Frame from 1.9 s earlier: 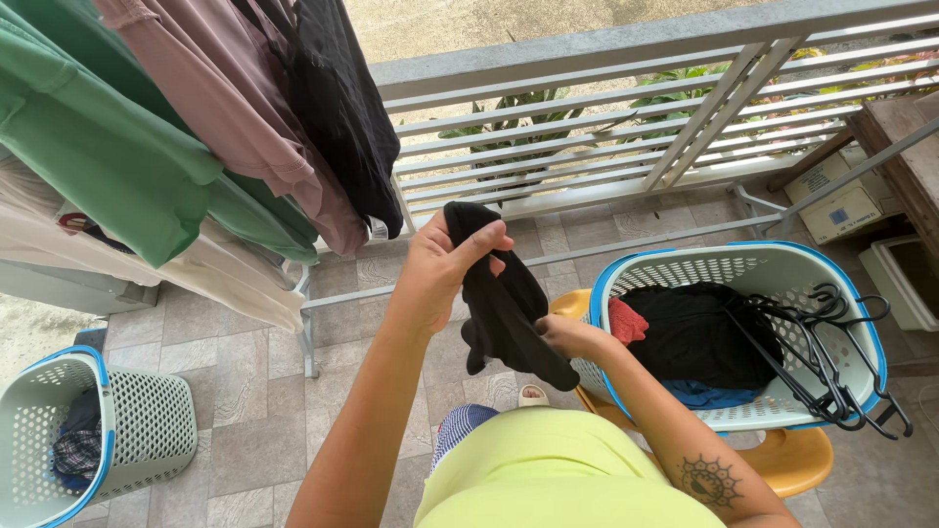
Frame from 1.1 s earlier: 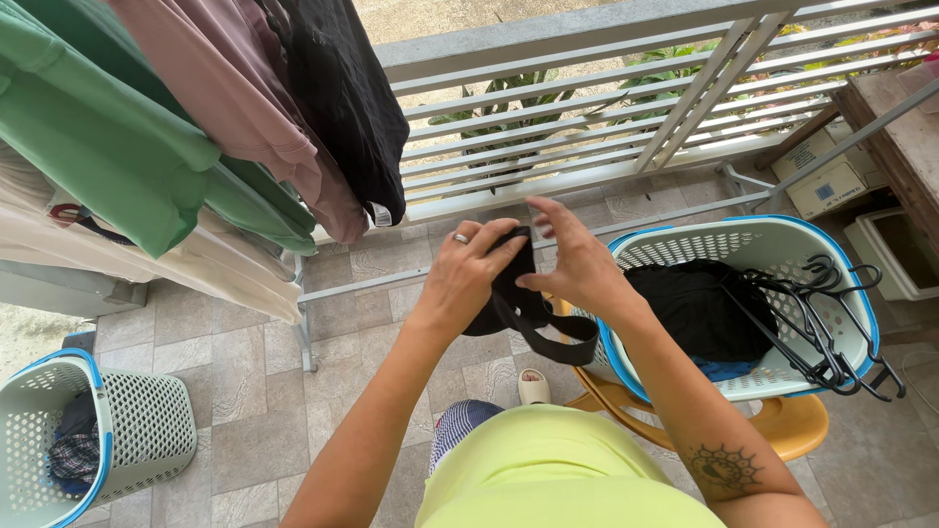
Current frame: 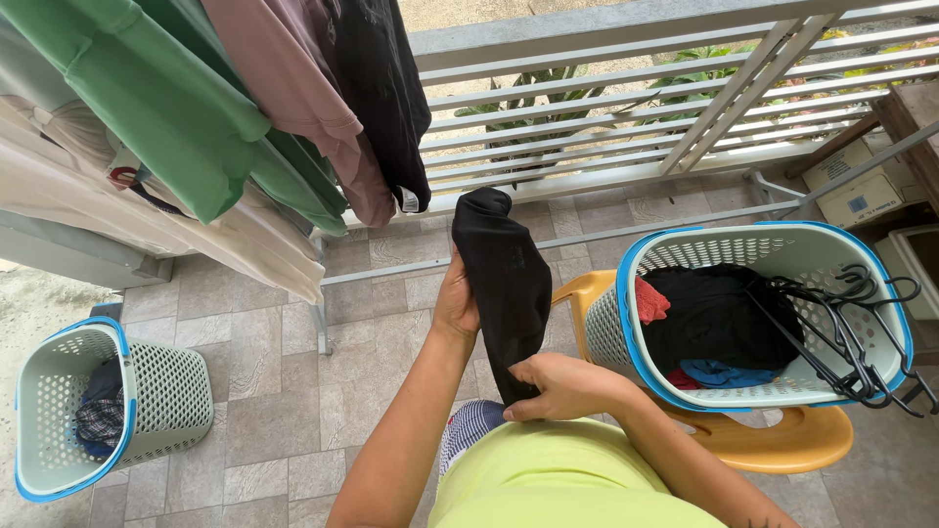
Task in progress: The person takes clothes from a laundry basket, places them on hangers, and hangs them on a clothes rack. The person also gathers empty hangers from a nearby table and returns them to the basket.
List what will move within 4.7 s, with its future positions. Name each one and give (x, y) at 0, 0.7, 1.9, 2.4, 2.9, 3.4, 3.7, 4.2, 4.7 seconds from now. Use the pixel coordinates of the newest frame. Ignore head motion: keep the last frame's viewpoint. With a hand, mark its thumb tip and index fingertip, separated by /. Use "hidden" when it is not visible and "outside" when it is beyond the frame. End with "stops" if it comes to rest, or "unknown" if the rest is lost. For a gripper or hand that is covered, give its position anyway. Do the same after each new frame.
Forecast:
black tank top: (502, 286) (575, 307) (588, 275) (554, 280) (514, 288) (499, 311) (492, 312) (504, 298) (527, 311)
black plastic hanger: hidden hidden (648, 271) (621, 193) (610, 177) (514, 243) (507, 255) (543, 248) (553, 237)
left hand: (467, 239)/(484, 224) (508, 293)/(535, 275) (534, 274)/(553, 248) (542, 229)/(529, 230) (506, 235)/(497, 232) (441, 271)/(432, 267) (451, 278)/(447, 267) (439, 258)/(442, 241) (469, 244)/(463, 226)
right hand: (513, 419)/(536, 398) (667, 336)/(683, 331) (701, 304)/(698, 292) (591, 287)/(598, 279) (539, 281)/(527, 263) (587, 266)/(584, 215) (553, 259)/(548, 226) (581, 249)/(572, 235) (628, 246)/(621, 227)

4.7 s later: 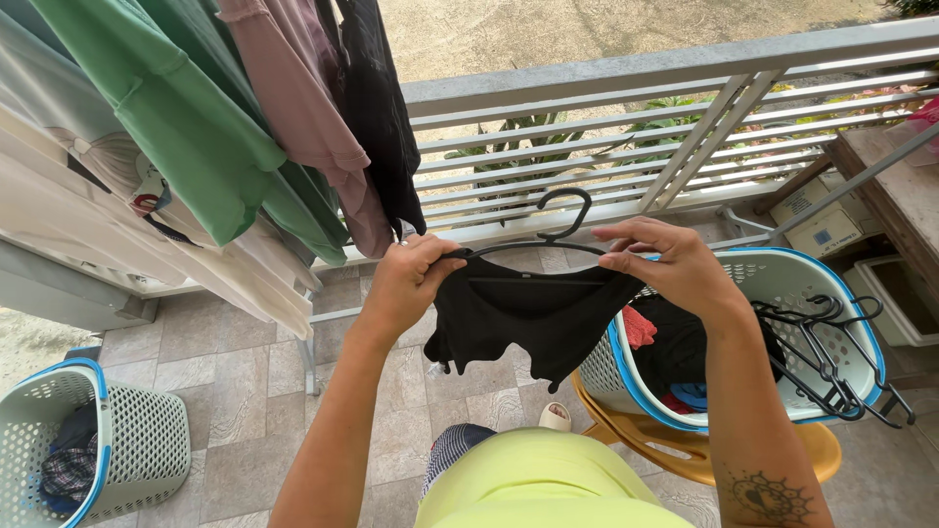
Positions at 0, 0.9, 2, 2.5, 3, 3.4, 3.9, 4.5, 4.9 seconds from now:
black tank top: (521, 320) (554, 198) (422, 49) (428, 124) stops
black sleeveless top: (682, 345) (682, 345) (682, 345) (682, 345) (708, 324) (817, 299) (765, 238) (543, 297) (586, 286)
black plastic hanger: (540, 252) outside outside hidden hidden hidden hidden hidden hidden
left hand: (463, 264)/(458, 248) (470, 91)/(446, 48) (451, 163)/(426, 144) (557, 300)/(550, 264) (633, 352)/(637, 338) (686, 360)/(679, 321) (604, 205)/(663, 218) (434, 247)/(442, 262) (440, 298)/(420, 300)
right hand: (610, 261)/(602, 244) (666, 63)/(677, 31) outside (676, 380)/(692, 369) (682, 354)/(687, 353) (850, 331)/(837, 316) (804, 254)/(758, 245) (597, 260)/(587, 259) (634, 205)/(625, 220)

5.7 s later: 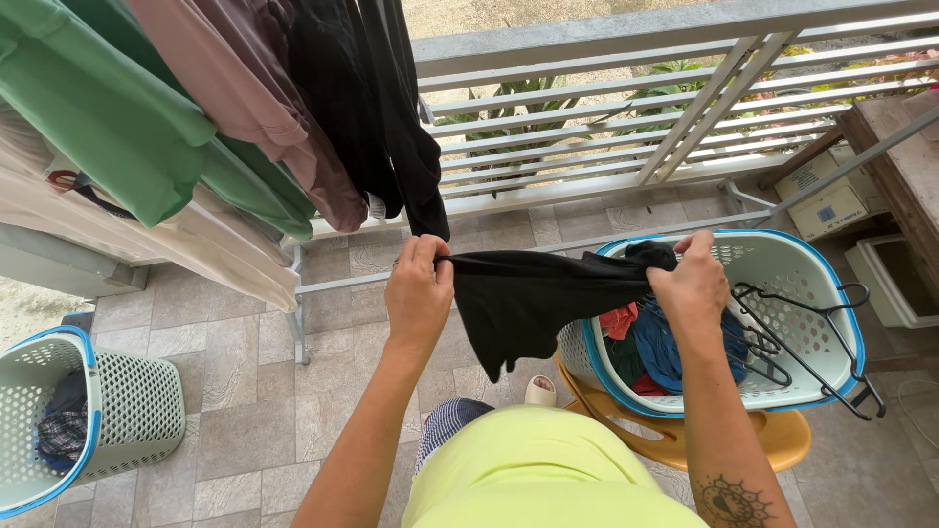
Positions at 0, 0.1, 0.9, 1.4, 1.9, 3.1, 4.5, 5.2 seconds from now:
black sleeveless top: (536, 296) (532, 294) (510, 272) (511, 294) (536, 287) (541, 291) (454, 320) (450, 318)
black plastic hanger: hidden hidden hidden hidden hidden (775, 345) (548, 184) (431, 271)
left hand: (446, 260)/(444, 254) (439, 253)/(444, 256) (493, 247)/(501, 249) (497, 277)/(482, 253) (431, 257)/(455, 241) (498, 285)/(522, 256) (452, 224)/(448, 210) (368, 302)/(371, 277)
right hand: (653, 272)/(677, 251) (659, 275)/(672, 255) (538, 290)/(547, 250) (620, 253)/(616, 254) (657, 274)/(671, 272) (698, 351)/(728, 335) (503, 295)/(499, 305) (548, 236)/(539, 230)

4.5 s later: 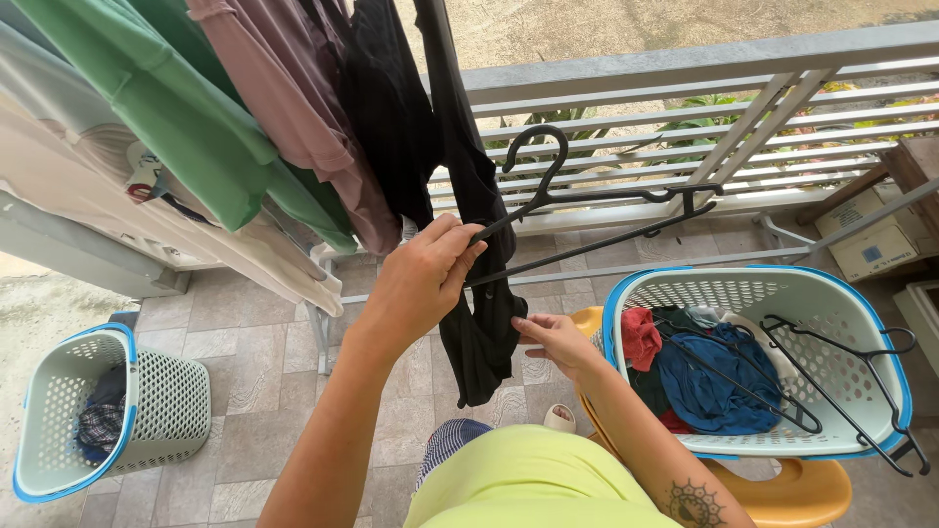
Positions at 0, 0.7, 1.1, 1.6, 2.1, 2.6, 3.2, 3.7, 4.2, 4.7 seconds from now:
black tank top: (467, 147) (467, 147) (467, 147) (467, 147) (467, 147) (467, 147) (467, 147) (467, 147) (467, 147) (404, 53)
black sleeveless top: (477, 337) (489, 325) (496, 332) (525, 339) (494, 351) (576, 363) (583, 301) (578, 143) (489, 46) (459, 73)
black plastic hanger: (572, 213) (458, 290) (490, 300) (511, 305) (543, 339) (612, 300) (645, 205) outside outside outside
left hand: (481, 247)/(478, 234) (398, 317)/(402, 293) (436, 320)/(445, 297) (427, 312)/(447, 278) (460, 320)/(465, 285) (517, 288)/(518, 267) (530, 188)/(510, 177) outside (481, 28)/outside outside
right hand: (525, 315)/(521, 325) (571, 260)/(562, 254) (523, 309)/(529, 274) (522, 312)/(518, 299) (566, 346)/(563, 338) (636, 304)/(636, 299) (704, 275)/(712, 255) outside outside outside

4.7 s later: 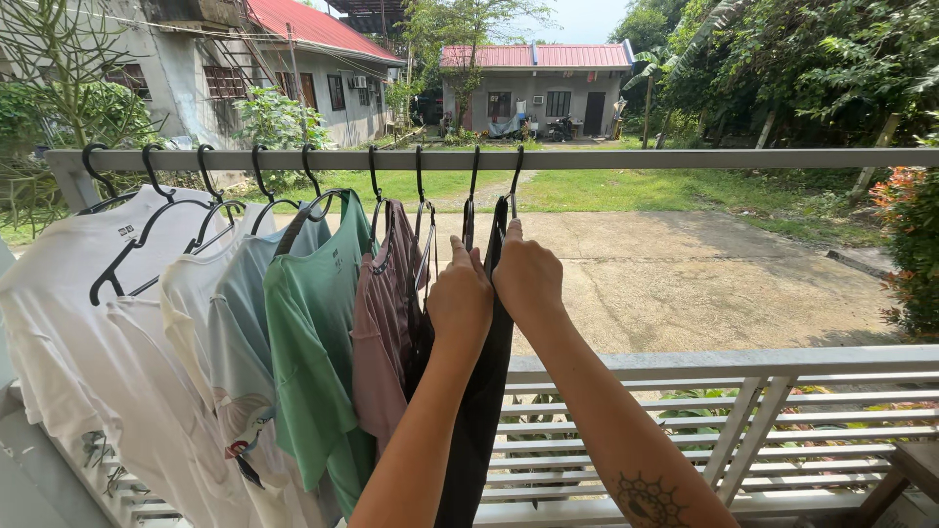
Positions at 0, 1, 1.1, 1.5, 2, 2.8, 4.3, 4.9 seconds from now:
black sleeveless top: (490, 367) (470, 462) stops
left hand: (478, 254)/(452, 241) outside outside outside outside outside outside outside
right hand: (510, 261)/(523, 222) outside outside outside outside outside outside outside

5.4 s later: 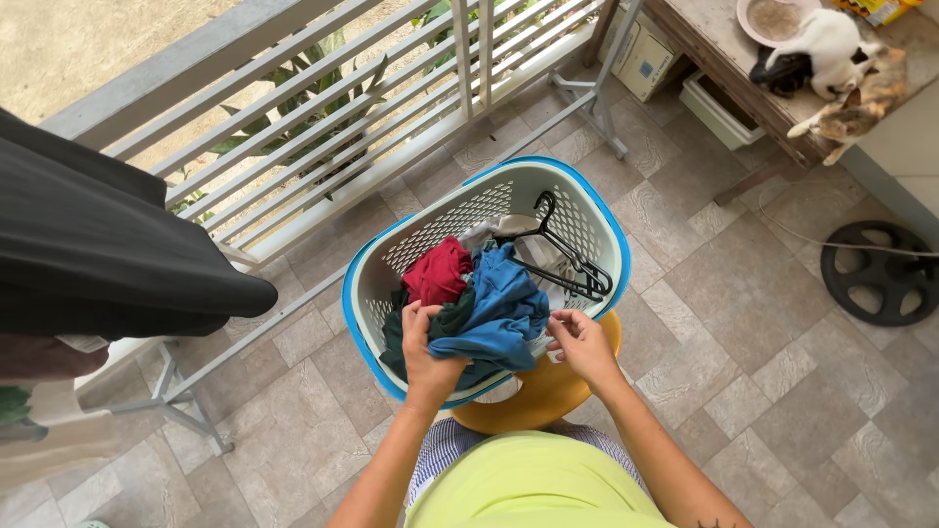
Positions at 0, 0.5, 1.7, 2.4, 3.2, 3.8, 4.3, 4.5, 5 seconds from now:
bundle of blue, green and red clothes: (477, 311) (451, 241) hidden hidden hidden hidden hidden hidden hidden
left hand: (469, 346)/(444, 309) (409, 172)/(432, 169) outside outside outside outside outside outside outside
right hand: (550, 320)/(547, 316) (548, 358)/(546, 343) outside outside outside outside outside outside outside

